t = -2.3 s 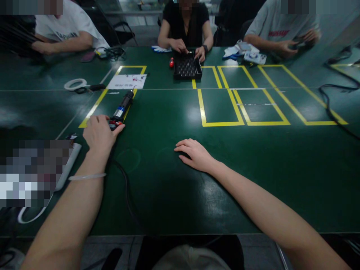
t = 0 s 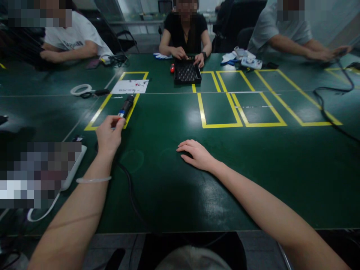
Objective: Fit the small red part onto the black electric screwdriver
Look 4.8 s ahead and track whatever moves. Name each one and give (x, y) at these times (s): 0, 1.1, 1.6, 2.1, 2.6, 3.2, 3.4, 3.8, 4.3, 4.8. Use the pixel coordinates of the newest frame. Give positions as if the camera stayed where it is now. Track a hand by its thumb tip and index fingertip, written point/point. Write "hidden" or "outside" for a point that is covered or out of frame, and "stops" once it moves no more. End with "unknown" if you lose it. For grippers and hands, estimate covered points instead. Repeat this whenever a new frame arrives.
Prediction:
black electric screwdriver with cord: (124, 112) (123, 116) (141, 118) (184, 135) stops
small red part: hidden (185, 150) (194, 143) (200, 148) (198, 148) hidden hidden hidden hidden hidden
left hand: (125, 121)/(125, 121) (127, 131)/(115, 131) (141, 136)/(131, 136) (171, 157)/(165, 148) (162, 157)/(156, 159) (162, 157)/(158, 159) (162, 158)/(157, 160) (160, 160)/(155, 163) (156, 157)/(153, 165) (161, 158)/(155, 166)
right hand: (182, 155)/(177, 152) (185, 153)/(186, 152) (195, 144)/(195, 145) (198, 149)/(200, 150) (194, 150)/(196, 147) (169, 157)/(163, 151) stops

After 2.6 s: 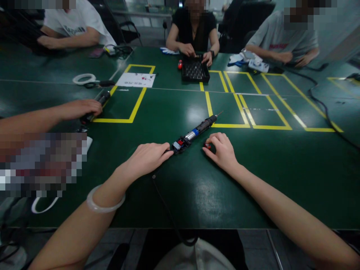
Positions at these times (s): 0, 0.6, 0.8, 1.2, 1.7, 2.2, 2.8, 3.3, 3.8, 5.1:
left hand: (172, 153)/(165, 155) (172, 153)/(167, 155) (171, 154)/(166, 156) (170, 156)/(163, 158) (166, 153)/(161, 161) (171, 154)/(164, 162) (171, 153)/(165, 159) stops
right hand: (203, 148)/(205, 145) (178, 154)/(172, 147) stops

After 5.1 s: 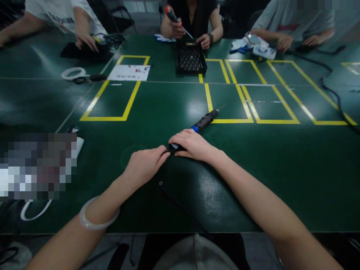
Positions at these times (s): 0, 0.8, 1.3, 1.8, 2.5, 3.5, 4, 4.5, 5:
left hand: (168, 154)/(162, 157) (169, 153)/(163, 156) (169, 157)/(161, 159) (169, 158)/(161, 160) (169, 158)/(162, 158) (167, 150)/(159, 155) (170, 155)/(161, 159) (167, 152)/(162, 158) (169, 145)/(160, 156)

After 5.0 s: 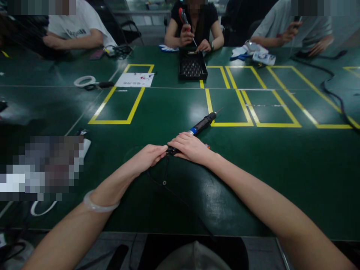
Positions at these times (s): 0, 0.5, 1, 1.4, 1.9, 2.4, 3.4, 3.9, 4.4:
left hand: (170, 147)/(161, 158) (170, 156)/(164, 156) (172, 157)/(164, 162) (173, 158)/(164, 163) (176, 162)/(167, 167) (177, 164)/(169, 168) (173, 159)/(166, 163) (173, 156)/(168, 158) (174, 158)/(168, 161)
right hand: (173, 155)/(169, 146) (177, 157)/(170, 147) (177, 157)/(170, 147) (177, 157)/(170, 147) (180, 159)/(173, 151) (182, 159)/(174, 152) (179, 155)/(175, 151) stops

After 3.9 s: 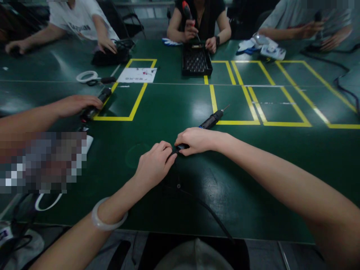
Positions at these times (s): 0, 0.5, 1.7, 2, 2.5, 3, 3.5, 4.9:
left hand: (176, 154)/(171, 156) (177, 156)/(170, 160) (188, 160)/(180, 164) (179, 155)/(172, 158) (185, 150)/(180, 138) (178, 147)/(173, 153) (174, 153)/(168, 156) (185, 159)/(178, 165)
right hand: (181, 151)/(180, 150) (182, 152)/(179, 150) (197, 154)/(192, 152) (204, 148)/(199, 135) (211, 150)/(211, 142) (199, 152)/(195, 141) (183, 154)/(179, 140) (189, 156)/(183, 144)

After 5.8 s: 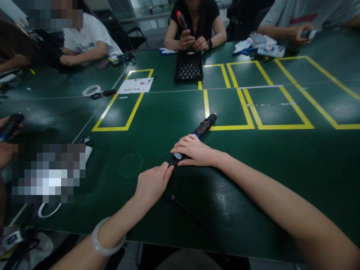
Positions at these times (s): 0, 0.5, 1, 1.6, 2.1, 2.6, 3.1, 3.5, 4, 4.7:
black electric screwdriver with cord: (195, 136) (195, 136) (196, 136) (197, 138) (197, 139) (200, 139) (201, 140) (200, 139) (202, 139) (203, 142)
left hand: (172, 167)/(166, 174) (173, 168)/(166, 173) (175, 168)/(167, 173) (177, 171)/(169, 176) (177, 170)/(170, 176) (177, 169)/(170, 175) (177, 170)/(170, 175) (177, 170)/(170, 175) (175, 169)/(170, 174) (183, 164)/(175, 166)
right hand: (177, 164)/(172, 154) (176, 164)/(172, 155) (176, 164)/(173, 155) (180, 166)/(176, 158) (180, 166)/(177, 160) (179, 165)/(177, 158) (180, 164)/(177, 158) (180, 164)/(177, 159) (181, 166)/(176, 158) (183, 164)/(175, 155)

